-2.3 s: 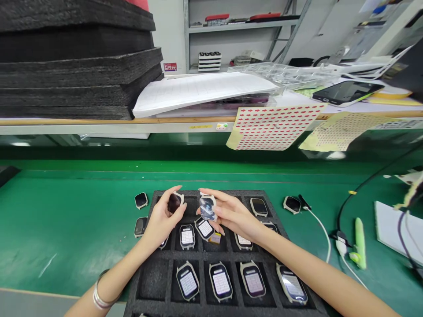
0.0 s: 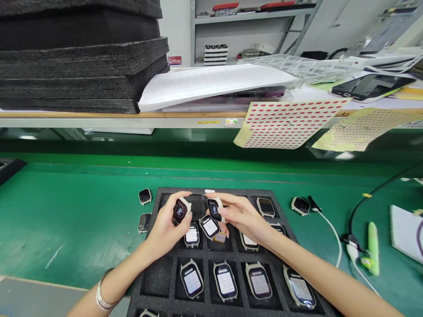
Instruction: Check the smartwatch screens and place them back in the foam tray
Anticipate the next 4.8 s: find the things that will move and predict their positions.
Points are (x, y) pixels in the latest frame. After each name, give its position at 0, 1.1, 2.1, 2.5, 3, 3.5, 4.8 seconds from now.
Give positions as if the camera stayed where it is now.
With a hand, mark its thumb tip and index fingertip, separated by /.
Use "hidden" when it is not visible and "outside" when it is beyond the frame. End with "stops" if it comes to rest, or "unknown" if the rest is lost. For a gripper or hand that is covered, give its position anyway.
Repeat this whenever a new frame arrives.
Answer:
silver smartwatch body: (181, 210) (189, 208) (183, 204) (183, 204) (191, 205) hidden (194, 206)
silver smartwatch body: hidden hidden hidden (238, 207) (238, 207) (238, 207) (218, 201)
silver smartwatch body: (266, 207) (266, 207) (266, 207) (266, 208) (267, 208) (273, 212) (263, 217)
left hand: (189, 212)/(189, 193) (190, 211)/(193, 194) (189, 201)/(189, 191) (189, 202)/(188, 191) (197, 213)/(194, 191) (239, 211)/(233, 207) (235, 205)/(234, 187)
right hand: (218, 209)/(205, 193) (216, 208)/(207, 192) (217, 213)/(211, 195) (225, 201)/(222, 192) (265, 204)/(261, 202) (263, 207)/(263, 204) (267, 215)/(244, 196)

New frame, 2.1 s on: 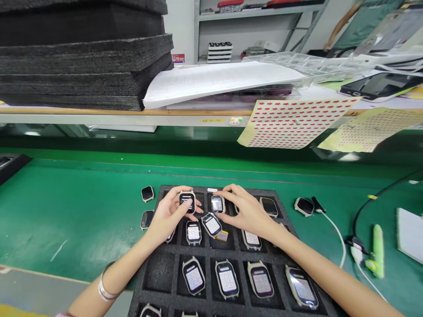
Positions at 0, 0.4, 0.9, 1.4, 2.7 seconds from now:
silver smartwatch body: (187, 203) (187, 202) (195, 203) hidden (198, 204)
silver smartwatch body: hidden (241, 206) (241, 206) (241, 206) (221, 200)
silver smartwatch body: (269, 207) (271, 208) (272, 209) (282, 215) (278, 218)
left hand: (193, 199)/(192, 189) (193, 200)/(192, 189) (200, 212)/(198, 190) (243, 211)/(237, 207) (239, 204)/(238, 186)
right hand: (220, 212)/(214, 194) (228, 200)/(225, 191) (269, 204)/(264, 202) (267, 207)/(266, 204) (272, 215)/(249, 195)

